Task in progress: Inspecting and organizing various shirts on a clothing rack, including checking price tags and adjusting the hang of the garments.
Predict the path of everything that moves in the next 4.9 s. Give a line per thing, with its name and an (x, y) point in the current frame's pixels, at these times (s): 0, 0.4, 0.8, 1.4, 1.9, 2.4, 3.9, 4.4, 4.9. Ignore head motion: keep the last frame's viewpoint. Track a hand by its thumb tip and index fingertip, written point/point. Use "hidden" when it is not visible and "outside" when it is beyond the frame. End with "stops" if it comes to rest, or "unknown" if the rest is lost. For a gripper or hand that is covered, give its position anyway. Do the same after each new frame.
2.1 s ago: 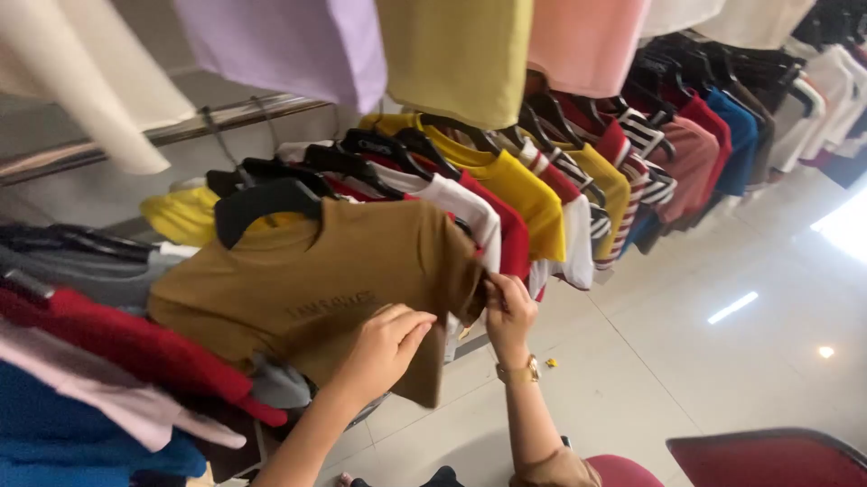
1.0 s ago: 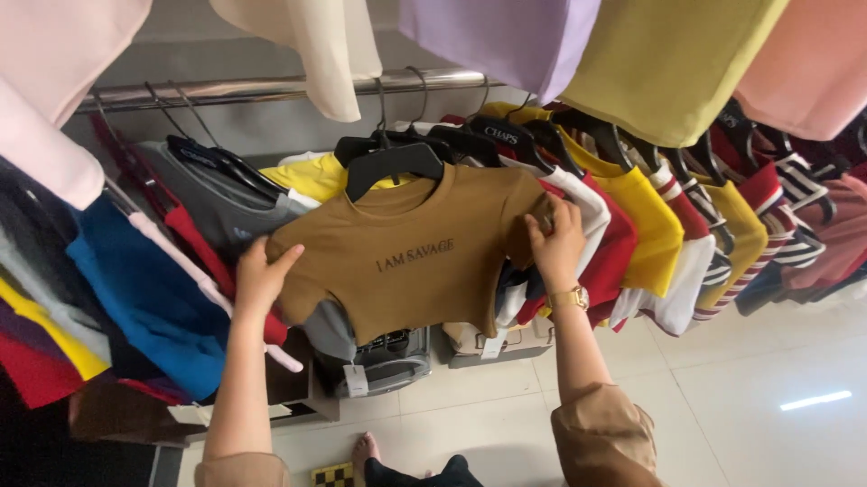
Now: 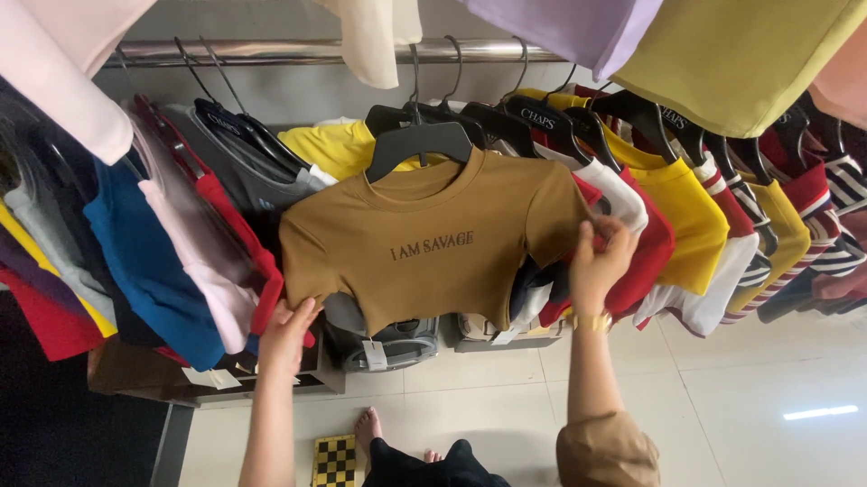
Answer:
brown "I AM SAVAGE" t-shirt: (428, 243) (430, 244) (431, 240) (432, 238) (428, 252) (417, 259) (419, 251) (414, 258) (429, 245)
small red-handled thread snips: hidden hidden hidden (494, 368) (480, 329) hidden (533, 398) (523, 394) (518, 371)
left hand: (318, 288)/(304, 286) (395, 326)/(389, 342) (330, 287)/(279, 288) (380, 282)/(352, 275) (359, 302)/(353, 288) (340, 311)/(372, 310) (399, 389)/(393, 407) (369, 348)/(363, 354) (408, 306)/(409, 323)
right hand: (588, 224)/(600, 225) (393, 328)/(385, 313) (434, 329)/(433, 320) (487, 363)/(477, 361) (478, 317)/(463, 286) (389, 412)/(357, 391) (522, 391)/(518, 396) (511, 384)/(505, 385) (495, 360)/(495, 351)

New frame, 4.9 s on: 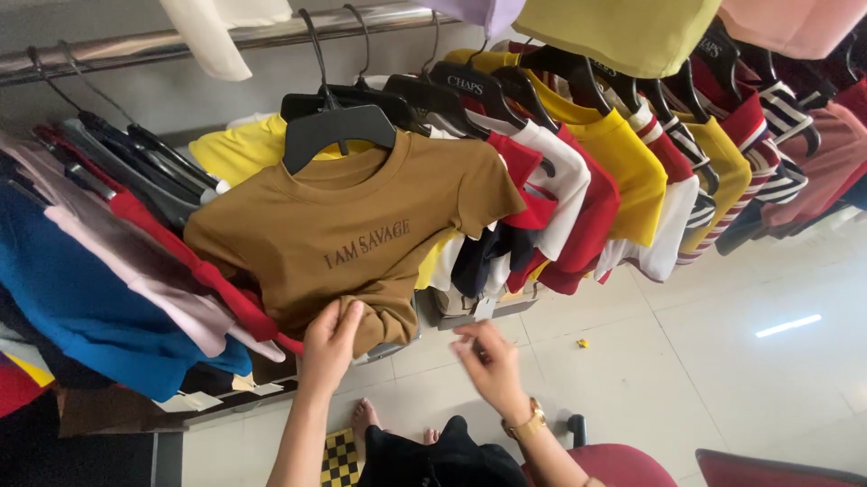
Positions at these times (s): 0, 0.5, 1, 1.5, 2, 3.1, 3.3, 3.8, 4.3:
small red-handled thread snips: (480, 350) (442, 333) (466, 322) (479, 306) (451, 372) (476, 313) (471, 348) (431, 335) (444, 326)
left hand: (356, 304)/(362, 321) (426, 341)/(418, 316) (409, 334)/(407, 336) (384, 348)/(372, 352) (378, 320)/(397, 313) (407, 333)/(393, 292) (407, 337)/(394, 294) (414, 341)/(401, 297) (415, 342)/(403, 298)
right hand: (455, 343)/(454, 335) (412, 333)/(422, 334) (445, 318)/(441, 319) (469, 299)/(468, 303) (441, 349)/(436, 358) (462, 338)/(455, 313) (466, 343)/(460, 344) (429, 344)/(442, 332) (442, 332)/(448, 324)

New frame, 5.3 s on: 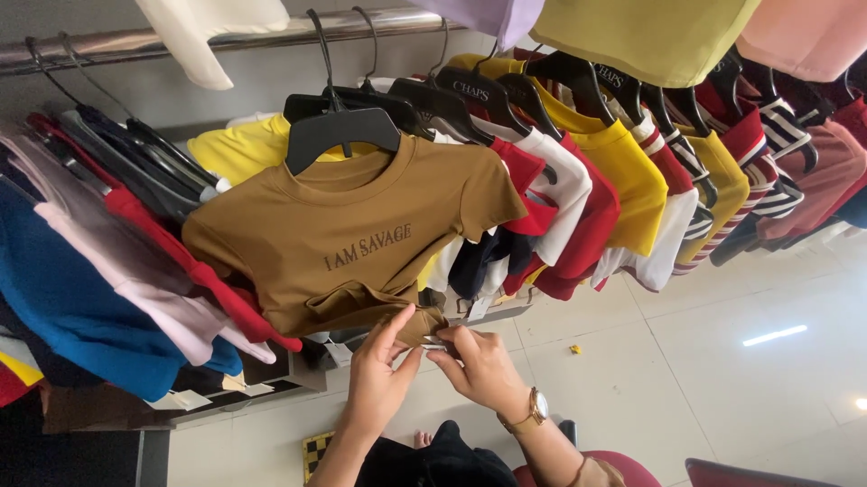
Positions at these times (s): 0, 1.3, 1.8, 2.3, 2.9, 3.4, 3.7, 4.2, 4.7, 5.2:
small red-handled thread snips: (436, 345) (459, 362) (467, 339) (481, 325) (438, 348) (431, 343) (427, 344) (460, 337) (455, 340) (444, 355)
left hand: (418, 348)/(413, 305) (413, 346)/(400, 300) (409, 349)/(397, 301) (404, 352)/(390, 306) (406, 348)/(392, 306) (409, 349)/(399, 302) (413, 352)/(404, 305) (409, 352)/(398, 305) (412, 357)/(403, 310) (414, 353)/(408, 303)
right hand: (432, 356)/(447, 341) (432, 389)/(439, 346) (446, 332)/(446, 313) (461, 315)/(459, 327) (415, 340)/(417, 341) (426, 350)/(436, 336) (422, 352)/(434, 339) (451, 350)/(453, 316) (420, 339)/(424, 343) (426, 353)/(428, 348)

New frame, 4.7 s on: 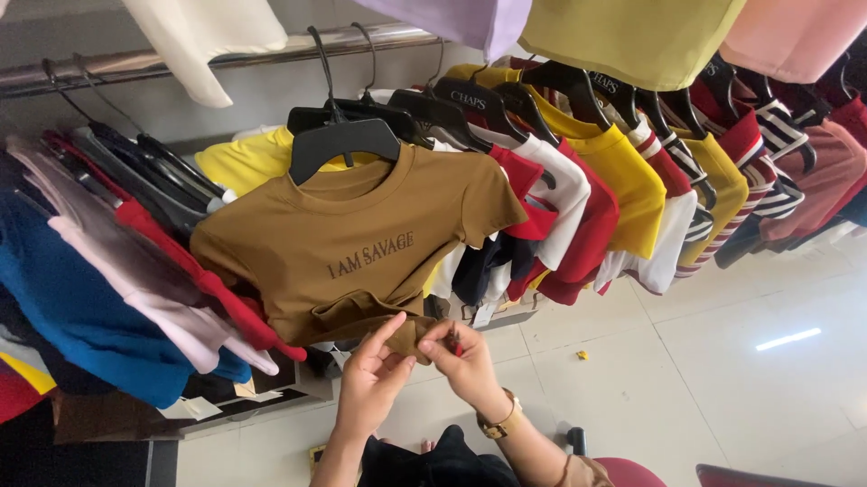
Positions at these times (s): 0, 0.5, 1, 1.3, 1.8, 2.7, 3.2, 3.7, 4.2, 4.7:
small red-handled thread snips: (455, 344) (445, 358) (477, 319) (478, 322) (476, 321) (462, 338) (457, 329) (525, 314) (466, 338) (491, 328)
left hand: (414, 361)/(404, 314) (415, 357)/(409, 308) (399, 335)/(388, 362) (404, 334)/(394, 360) (402, 341)/(418, 350) (437, 354)/(429, 335) (381, 333)/(403, 335) (355, 340)/(365, 335) (426, 366)/(412, 312) (354, 289)/(367, 306)
right hand: (421, 343)/(425, 348) (427, 357)/(429, 351) (454, 316)/(458, 330) (454, 325)/(459, 337) (454, 318)/(454, 318) (437, 333)/(432, 331) (438, 331)/(450, 336) (505, 304)/(504, 310) (438, 342)/(440, 337) (473, 331)/(479, 333)

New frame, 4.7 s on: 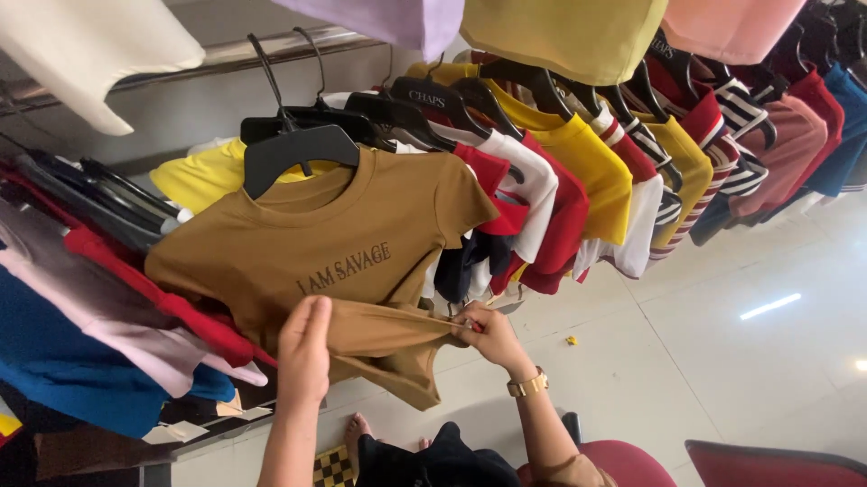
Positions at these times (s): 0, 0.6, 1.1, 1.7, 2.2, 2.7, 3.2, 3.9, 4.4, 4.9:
small red-handled thread snips: (470, 325) (485, 308) (466, 332) (471, 329) (445, 323) (477, 335) (486, 331) (474, 343) (464, 342) (480, 364)
left hand: (322, 299)/(338, 315) (320, 321)/(316, 303) (387, 327)/(389, 346) (381, 334)/(385, 353) (364, 311)/(373, 308) (159, 324)/(191, 287) (147, 353)/(172, 323) (275, 336)/(249, 310) (442, 353)/(434, 355) (408, 328)/(404, 354)
right hand: (453, 330)/(458, 331) (462, 310)/(469, 325) (437, 354)/(445, 350) (440, 354)/(442, 336) (430, 337)/(431, 331) (479, 309)/(477, 308) (483, 313)/(484, 310) (461, 327)/(460, 327) (437, 339)/(429, 344) (465, 356)/(455, 364)

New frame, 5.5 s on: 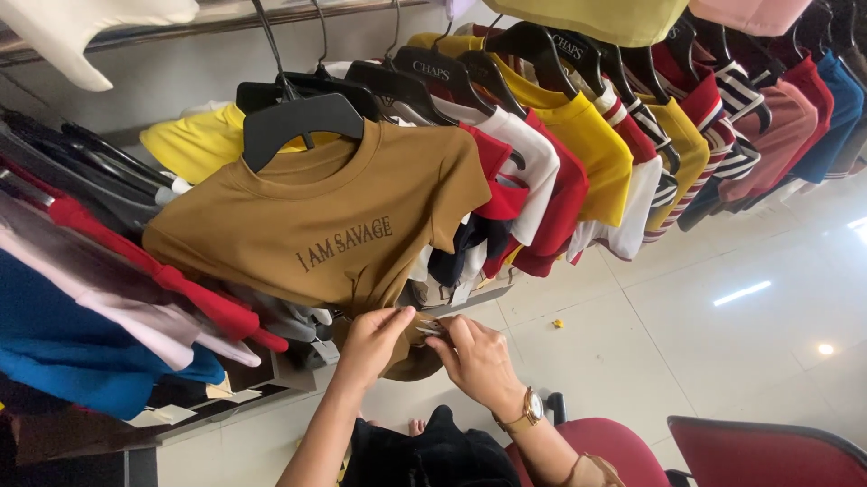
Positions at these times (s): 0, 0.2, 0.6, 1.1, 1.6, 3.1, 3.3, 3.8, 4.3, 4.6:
small red-handled thread snips: (433, 329) (432, 325) (464, 318) (435, 329) (436, 325) (438, 328) (453, 325) (439, 329) (448, 329) (438, 327)
left hand: (410, 307)/(413, 336) (411, 307)/(404, 338) (400, 299)/(413, 304) (395, 299)/(411, 300) (401, 301)/(418, 299) (403, 303)/(421, 310) (400, 305)/(412, 304) (407, 308)/(420, 310) (405, 306)/(415, 312) (412, 309)/(422, 312)
right hand: (431, 339)/(451, 336) (430, 336)/(449, 335) (459, 323)/(468, 317) (429, 339)/(447, 327) (432, 335)/(445, 324) (437, 334)/(452, 330) (448, 333)/(465, 327) (435, 338)/(449, 328) (444, 340)/(461, 328) (434, 335)/(451, 328)

